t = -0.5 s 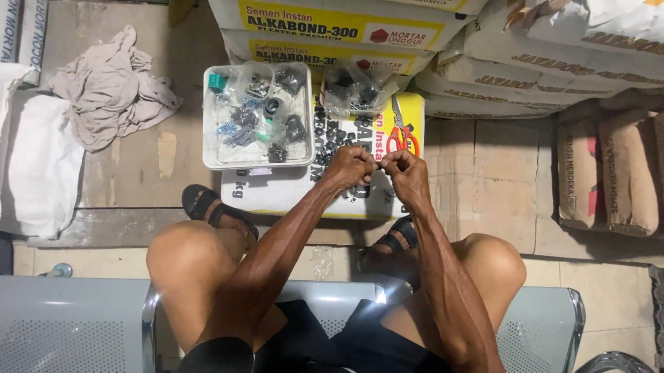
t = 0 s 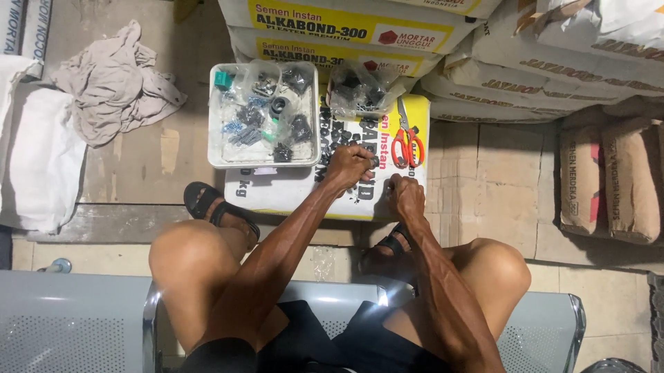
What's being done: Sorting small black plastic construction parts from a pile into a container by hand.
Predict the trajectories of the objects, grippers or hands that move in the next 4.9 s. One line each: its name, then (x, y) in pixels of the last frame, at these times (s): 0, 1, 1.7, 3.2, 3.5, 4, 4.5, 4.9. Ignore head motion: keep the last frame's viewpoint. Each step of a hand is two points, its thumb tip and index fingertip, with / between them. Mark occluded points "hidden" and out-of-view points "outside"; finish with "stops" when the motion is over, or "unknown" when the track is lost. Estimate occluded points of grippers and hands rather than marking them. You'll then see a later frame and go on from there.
small black plastic part: (373, 162) (374, 164) (358, 153) hidden hidden hidden hidden hidden
left hand: (369, 164)/(371, 158) (365, 158)/(367, 154) (349, 139)/(356, 139) (385, 150)/(385, 151) (378, 147)/(381, 148) (368, 149)/(372, 149) (380, 153)/(390, 153) (362, 158)/(364, 159)
right hand: (390, 190)/(389, 187) (381, 168)/(377, 162) (358, 158)/(362, 154) (415, 164)/(411, 163) (393, 163)/(391, 159) (380, 166)/(378, 163) (387, 155)/(391, 152) (395, 169)/(397, 165)

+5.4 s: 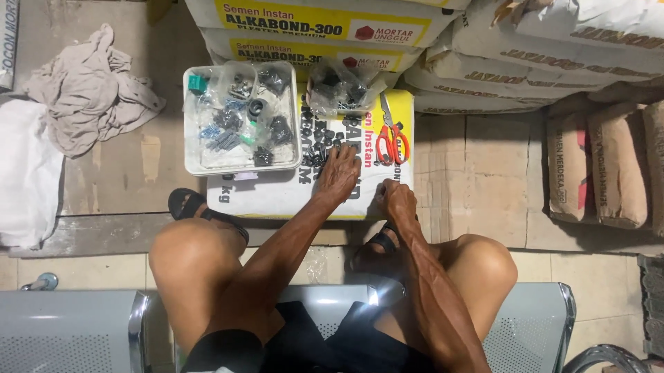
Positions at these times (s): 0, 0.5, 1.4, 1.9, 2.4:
left hand: (360, 162)/(353, 167) (352, 155)/(354, 148) (345, 151)/(346, 148) (345, 151)/(344, 148) (360, 149)/(364, 146)
right hand: (382, 196)/(378, 193) (375, 164)/(371, 159) (359, 161)/(357, 158) (360, 160)/(358, 157) (368, 150)/(371, 139)

